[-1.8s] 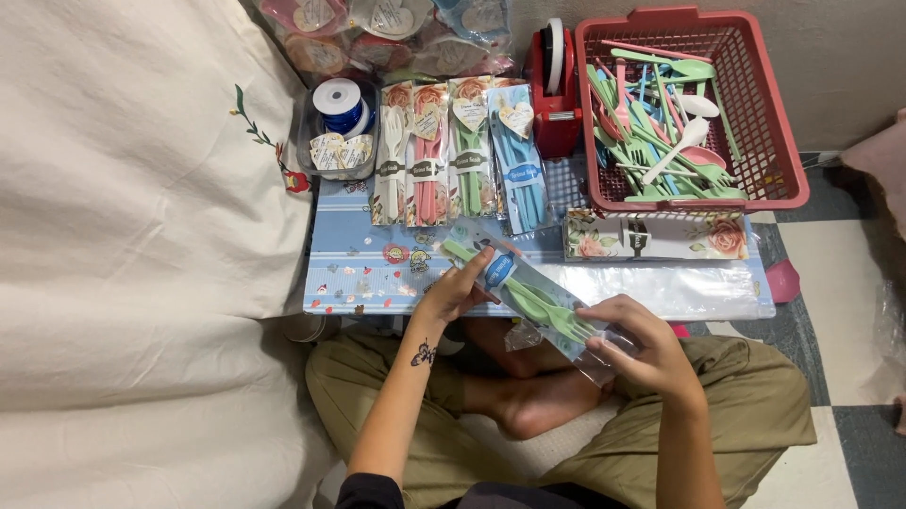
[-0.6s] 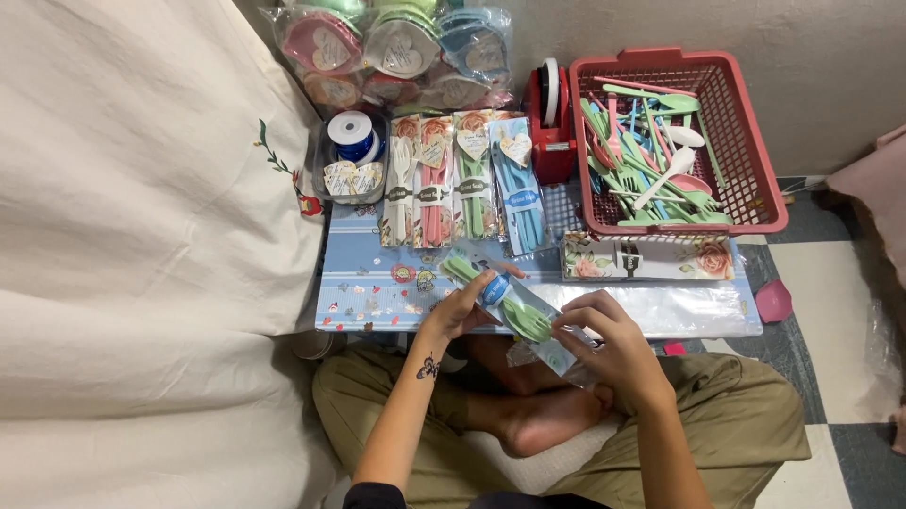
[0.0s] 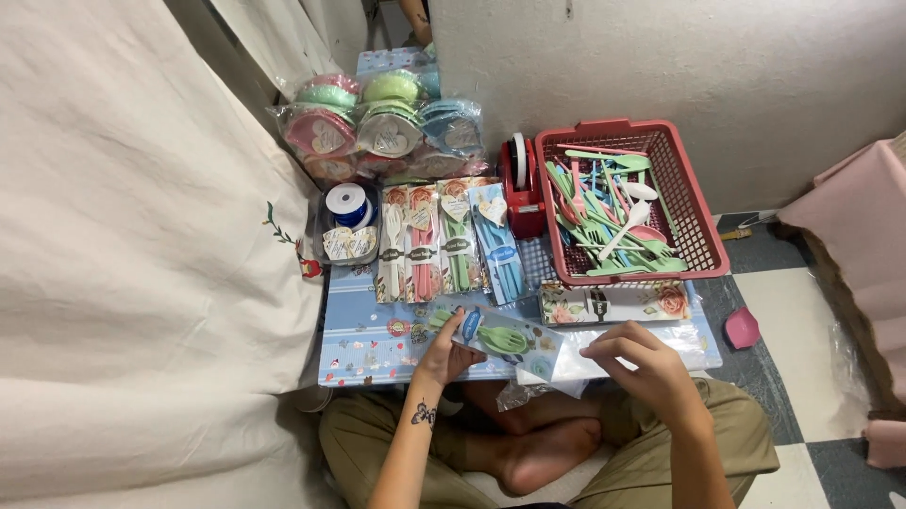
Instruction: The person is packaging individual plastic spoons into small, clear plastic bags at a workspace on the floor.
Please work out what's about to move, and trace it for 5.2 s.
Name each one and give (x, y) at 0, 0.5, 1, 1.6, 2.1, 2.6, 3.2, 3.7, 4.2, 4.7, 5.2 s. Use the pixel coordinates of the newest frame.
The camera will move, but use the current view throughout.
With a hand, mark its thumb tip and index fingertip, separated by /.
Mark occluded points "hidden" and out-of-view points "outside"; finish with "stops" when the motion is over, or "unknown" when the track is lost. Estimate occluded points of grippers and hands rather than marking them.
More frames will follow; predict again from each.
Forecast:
pair of green chopsticks: hidden hidden hidden hidden hidden (586, 235) (569, 215) (634, 215) (618, 239) (613, 230) (612, 229)
right hand: (597, 355)/(587, 356) (581, 219)/(583, 211) (590, 238)/(594, 221) (598, 269)/(615, 271) (595, 260)/(613, 258) (594, 257)/(611, 258) (602, 245)/(599, 233) (673, 209)/(671, 210) (640, 223)/(637, 220) (643, 218)/(641, 215) (628, 221)/(629, 213)

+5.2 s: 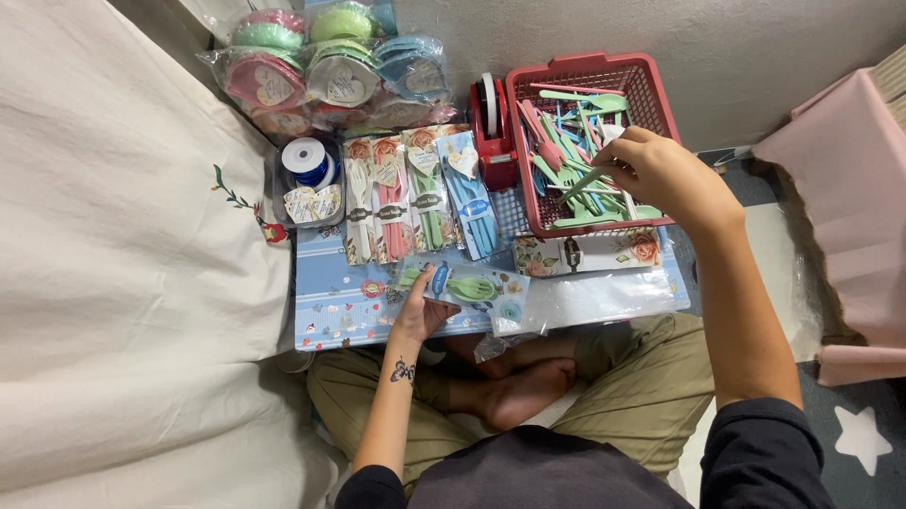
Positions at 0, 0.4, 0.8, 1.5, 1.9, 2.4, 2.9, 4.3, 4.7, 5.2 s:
clear bag of green cutlery with blue card: (462, 286) (464, 287) (457, 275) (465, 289) (477, 300) (481, 303) (482, 304) (474, 294) (472, 284) (471, 284)
pair of green chopsticks: (586, 181) (574, 177) (650, 273) (602, 311) (543, 301) (536, 299) (506, 298) (471, 283) (467, 272) (466, 273)
left hand: (430, 265)/(451, 274) (433, 266)/(452, 271) (422, 263)/(449, 274) (444, 280)/(455, 283) (461, 288)/(451, 324) (465, 291)/(466, 320) (469, 297)/(466, 300) (450, 278)/(463, 294) (438, 273)/(453, 289) (450, 282)/(458, 288)
right hand: (603, 173)/(604, 163) (615, 171)/(606, 163) (720, 302)/(729, 288) (657, 344)/(662, 331) (604, 334)/(606, 322) (606, 330)/(604, 316) (583, 331)/(571, 314) (548, 308)/(543, 295) (563, 317)/(539, 299) (512, 327)/(497, 293)

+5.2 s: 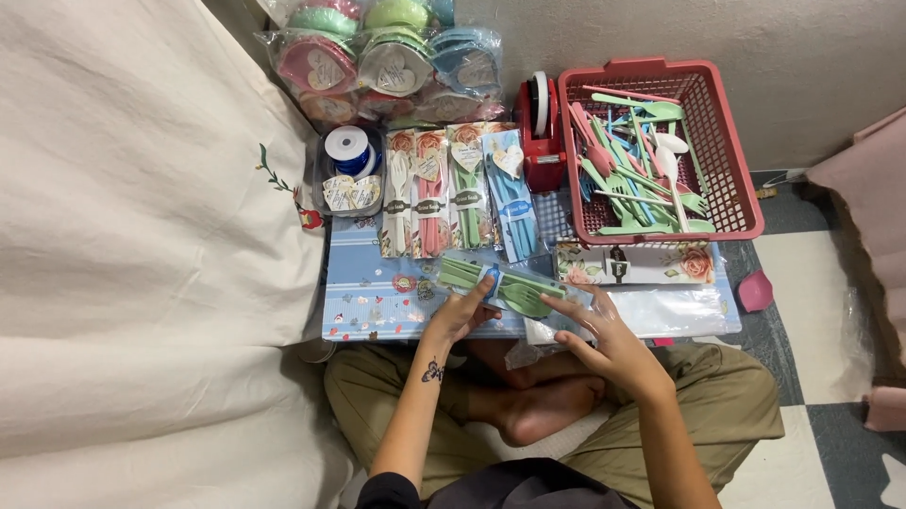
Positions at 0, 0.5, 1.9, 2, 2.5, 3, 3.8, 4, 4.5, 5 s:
clear bag of green cutlery with blue card: (511, 288) (508, 291) (495, 428) (468, 448) (407, 444) stops
left hand: (486, 284)/(493, 292) (489, 279)/(493, 299) (430, 452)/(466, 426) (443, 461)/(474, 414) (408, 467)/(413, 420) (405, 478)/(413, 429) (403, 482)/(411, 432) (400, 480)/(408, 432) (402, 475)/(409, 430) (401, 470)/(408, 428)
right hand: (557, 336)/(543, 299) (562, 340)/(546, 310) (550, 365)/(559, 366) (497, 378)/(503, 371) (355, 197)/(362, 197) (357, 201)/(351, 185) (331, 198)/(333, 187) (337, 205)/(328, 190) (343, 207)/(329, 188) (313, 194)/(325, 185)

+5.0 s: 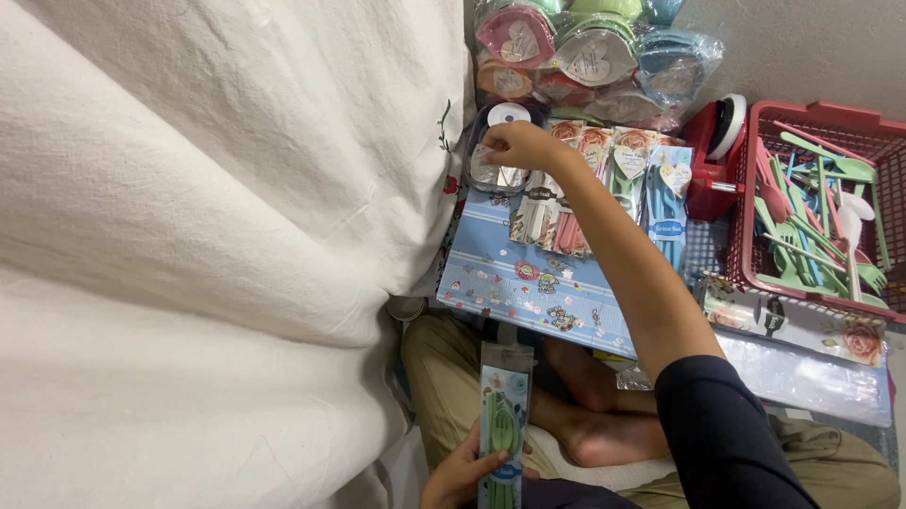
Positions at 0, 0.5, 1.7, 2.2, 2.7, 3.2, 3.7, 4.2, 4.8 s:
clear bag of green cutlery with blue card: (503, 427) (548, 358) (620, 327) (622, 337) (618, 342) (619, 340) (617, 338) (608, 336) (615, 339)
heart-shaped paper tag: (486, 153) (639, 231) (725, 302) (687, 311) (687, 318) (677, 316) (674, 323) (672, 324) (656, 323)
left hand: (505, 449)/(509, 411) (555, 365)/(560, 315) (638, 325)/(649, 298) (648, 325)/(656, 308) (649, 325)/(651, 312) (654, 318)/(657, 312) (651, 318)/(654, 312) (640, 308)/(642, 301) (629, 295)/(638, 302)
right hand: (483, 160)/(496, 154) (640, 239)/(636, 209) (745, 304)/(733, 266) (699, 311)/(705, 289) (712, 325)/(695, 299) (700, 322)/(688, 306) (700, 330)/(685, 317) (695, 330)/(682, 316) (696, 321)/(692, 320)

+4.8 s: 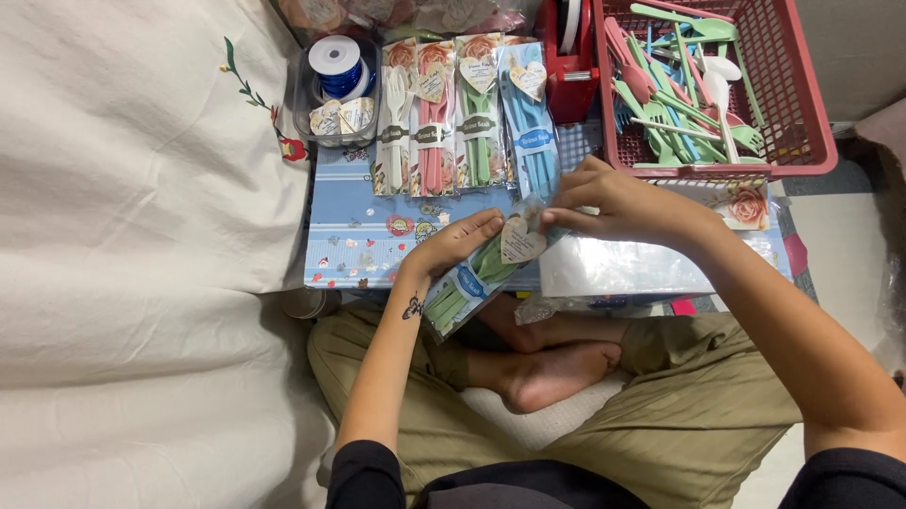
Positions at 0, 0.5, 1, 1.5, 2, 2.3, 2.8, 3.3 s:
clear bag of green cutlery with blue card: (483, 271) (482, 270) (481, 269) (477, 270) (459, 293) (458, 295) (493, 332) (496, 341)
heart-shaped paper tag: (521, 242) (519, 240) (516, 238) (511, 243) (482, 264) (479, 270) (499, 333) hidden
left hand: (494, 220)/(509, 225) (494, 218)/(506, 230) (485, 219)/(499, 223) (488, 224)/(503, 218) (488, 226)/(504, 218) (499, 230)/(516, 221) (500, 296)/(505, 308) (478, 340)/(486, 343)
right hand: (545, 225)/(547, 227) (548, 223)/(573, 229) (541, 232)/(557, 231) (533, 231)/(553, 237) (513, 245)/(527, 249) (514, 256)/(526, 255) (558, 285)/(565, 252) (527, 331)/(522, 327)

